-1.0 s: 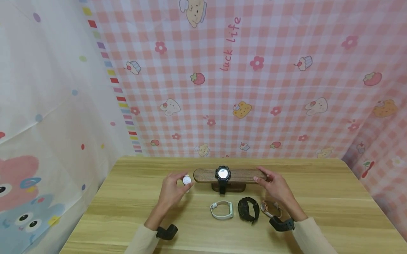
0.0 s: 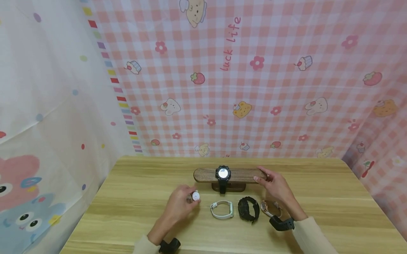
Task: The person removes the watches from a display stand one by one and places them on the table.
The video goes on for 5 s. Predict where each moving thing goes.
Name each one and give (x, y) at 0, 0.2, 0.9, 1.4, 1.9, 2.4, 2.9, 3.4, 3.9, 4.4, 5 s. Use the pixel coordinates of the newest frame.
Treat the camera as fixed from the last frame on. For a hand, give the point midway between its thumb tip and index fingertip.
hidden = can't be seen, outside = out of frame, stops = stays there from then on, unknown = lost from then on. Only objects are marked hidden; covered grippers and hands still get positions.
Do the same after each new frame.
pale pink watch with round white face: (195, 196) (197, 198) (203, 203) (204, 205) (205, 206) (202, 206) stops
left hand: (198, 192) (200, 193) (206, 200) (209, 202) (209, 203) (208, 194) (212, 180) (217, 171) (221, 169) (224, 170) (224, 171)

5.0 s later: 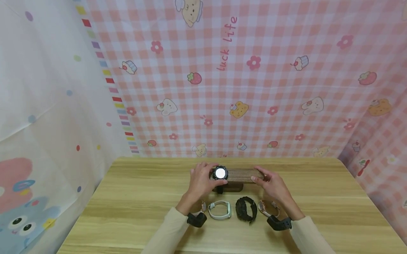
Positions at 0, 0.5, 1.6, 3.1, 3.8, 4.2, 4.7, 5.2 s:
black digital sports watch with round face: (220, 175) (219, 175) (213, 175) (199, 175) (193, 175) (186, 176) (177, 182) (175, 191)
left hand: (221, 171) (221, 171) (215, 171) (201, 171) (195, 171) (190, 171) (181, 179) (179, 188)

